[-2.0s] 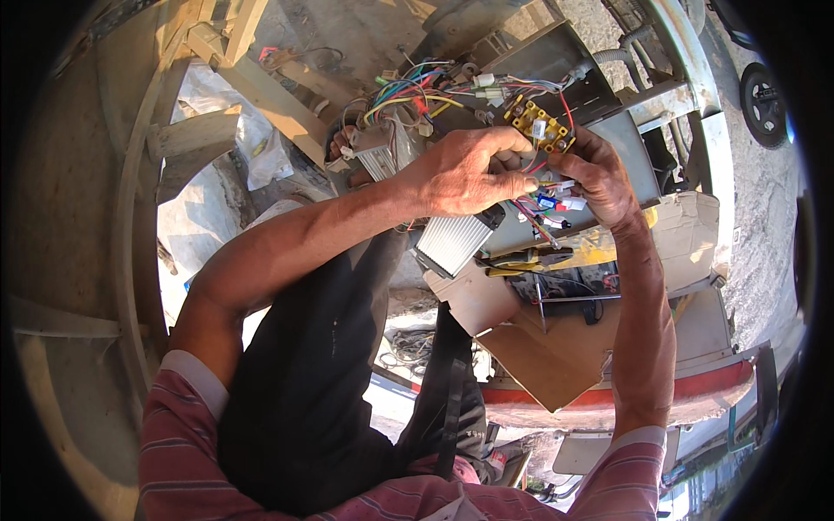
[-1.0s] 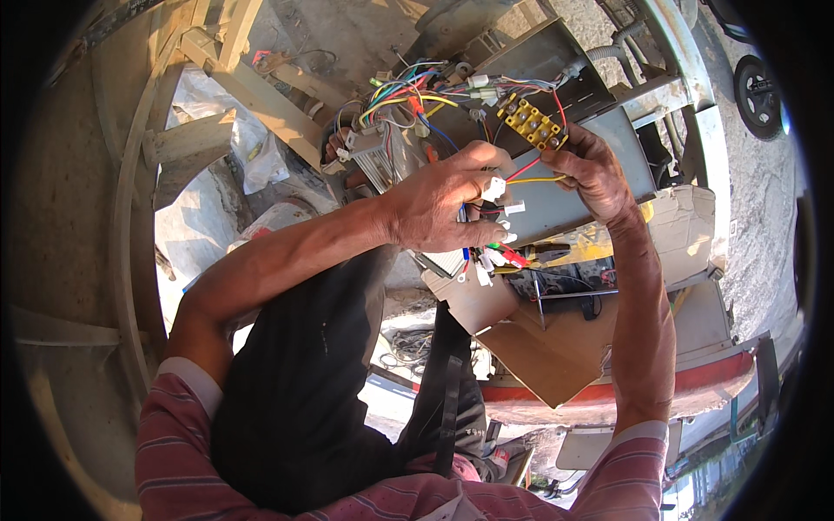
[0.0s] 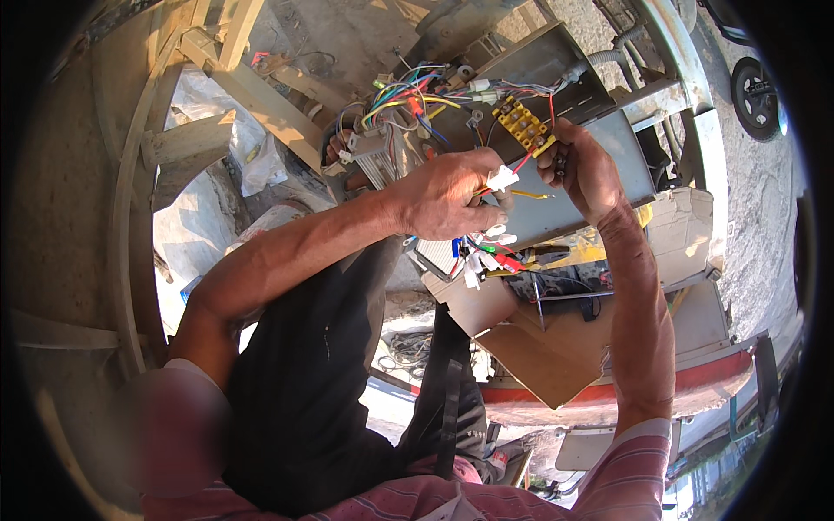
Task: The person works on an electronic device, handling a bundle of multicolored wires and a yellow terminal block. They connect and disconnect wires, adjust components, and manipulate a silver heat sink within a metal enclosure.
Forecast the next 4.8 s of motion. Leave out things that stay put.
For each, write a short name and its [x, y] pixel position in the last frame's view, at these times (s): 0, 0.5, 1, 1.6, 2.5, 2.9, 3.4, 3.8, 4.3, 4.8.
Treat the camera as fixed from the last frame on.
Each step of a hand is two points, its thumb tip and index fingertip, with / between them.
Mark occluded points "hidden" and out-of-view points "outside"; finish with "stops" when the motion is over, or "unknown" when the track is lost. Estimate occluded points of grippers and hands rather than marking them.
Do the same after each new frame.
bundle of multicolored wires with plugs: [485, 237] [483, 236] [481, 233] [481, 236] [482, 237] [490, 234] [492, 234] [467, 238] [455, 236] [471, 211]
silver finned controller box: [440, 251] [437, 251] [437, 250] [438, 251] [439, 251] [448, 253] [450, 246] [451, 241] stops
left hand: [497, 218]/[501, 200] [503, 221]/[501, 204] [500, 214]/[496, 204] [495, 217]/[497, 210] [500, 225]/[499, 208] [500, 226]/[503, 205] [476, 248]/[498, 222] [444, 244]/[472, 228] [421, 253]/[441, 245] [421, 210]/[432, 198]
right hand: [559, 124]/[546, 142] [556, 92]/[524, 87] [535, 85]/[509, 81] [546, 98]/[526, 106] [552, 91]/[563, 110] [540, 90]/[534, 93] [536, 106]/[529, 100] stops

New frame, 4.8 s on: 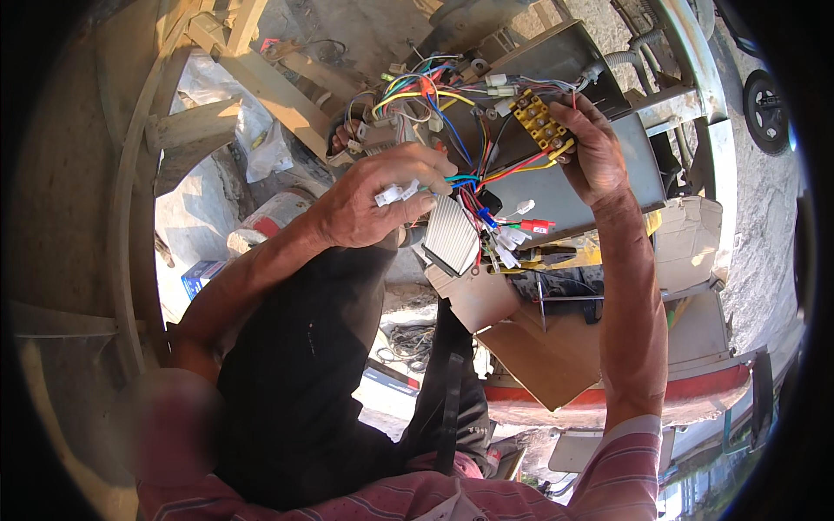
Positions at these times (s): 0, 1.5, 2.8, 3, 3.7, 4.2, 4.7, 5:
bundle of multicolored wires with plugs: [481, 207] [494, 198] [512, 187] stops
multicolored wiring harness with pale connectors: [455, 85] [455, 85] [455, 85] [455, 85] [455, 85] [455, 85] [480, 95] [478, 74]
left hand: [429, 204]/[441, 192] [446, 220]/[461, 207] [506, 130]/[506, 121] [510, 136]/[517, 128] [503, 153]/[505, 129] [460, 173]/[476, 134] [466, 100]/[464, 86] [472, 79]/[464, 74]

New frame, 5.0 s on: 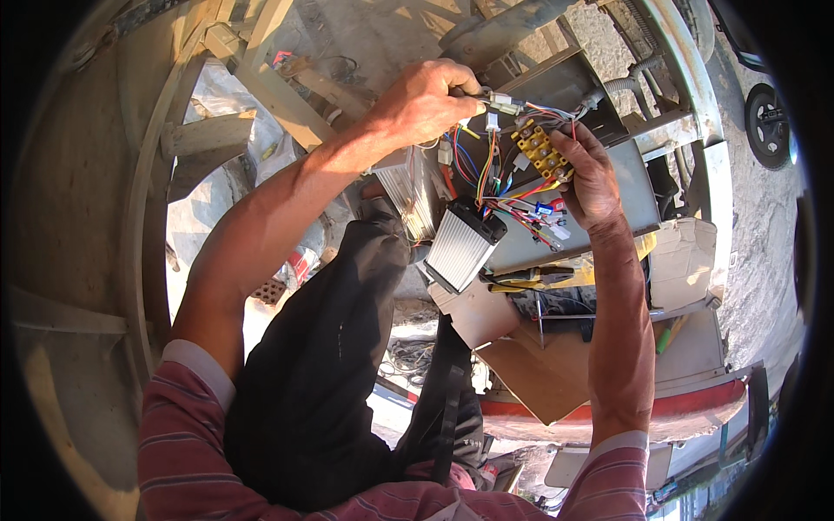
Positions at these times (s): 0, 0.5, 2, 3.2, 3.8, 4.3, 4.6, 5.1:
multicolored wiring harness with pale connectors: [483, 100] [489, 123] [487, 102] [497, 108] [472, 104] [466, 108] stops
left hand: [477, 106]/[470, 100] [481, 130]/[479, 119] [479, 99]/[485, 90] [494, 123]/[489, 114] [483, 150]/[493, 137] [444, 188]/[461, 183] [444, 249]/[458, 246] [430, 250]/[437, 240]
right hand: [557, 133]/[545, 123] [554, 131]/[544, 124] [581, 172]/[564, 149] [575, 156]/[566, 148] [575, 152]/[565, 142] [573, 155]/[565, 144] [576, 164]/[569, 151] [575, 165]/[569, 151]

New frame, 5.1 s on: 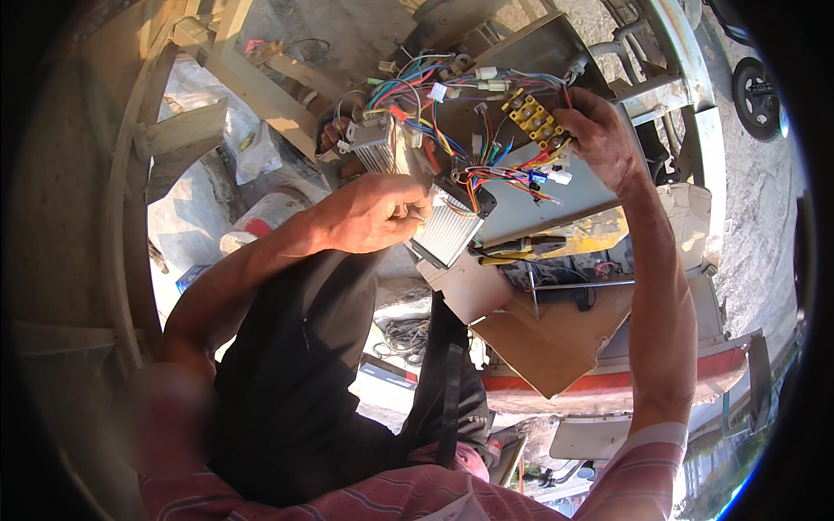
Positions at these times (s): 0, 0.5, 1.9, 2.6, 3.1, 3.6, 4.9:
yellow terminal block: [536, 121] [537, 120] [528, 122] [510, 106] [505, 104] [510, 109] [525, 124]
bundle of multicolored wires with plugs: [498, 180] [506, 180] [512, 181] [466, 152] [459, 146] [464, 160] [501, 210]
silver finned controller box: [451, 225] [449, 232] [458, 231] [466, 220] [464, 219] [468, 225] [449, 245]
left hand: [416, 226]/[422, 215] [474, 221]/[496, 180] [493, 209]/[485, 183] [454, 176]/[455, 158] [447, 172]/[457, 154] [454, 191]/[462, 173] [450, 235]/[500, 200]
right hand: [562, 131]/[554, 117] [570, 134]/[556, 115] [558, 109]/[545, 114] [535, 125]/[528, 129] [558, 118]/[547, 135] [554, 120]/[547, 141] [726, 64]/[730, 71]

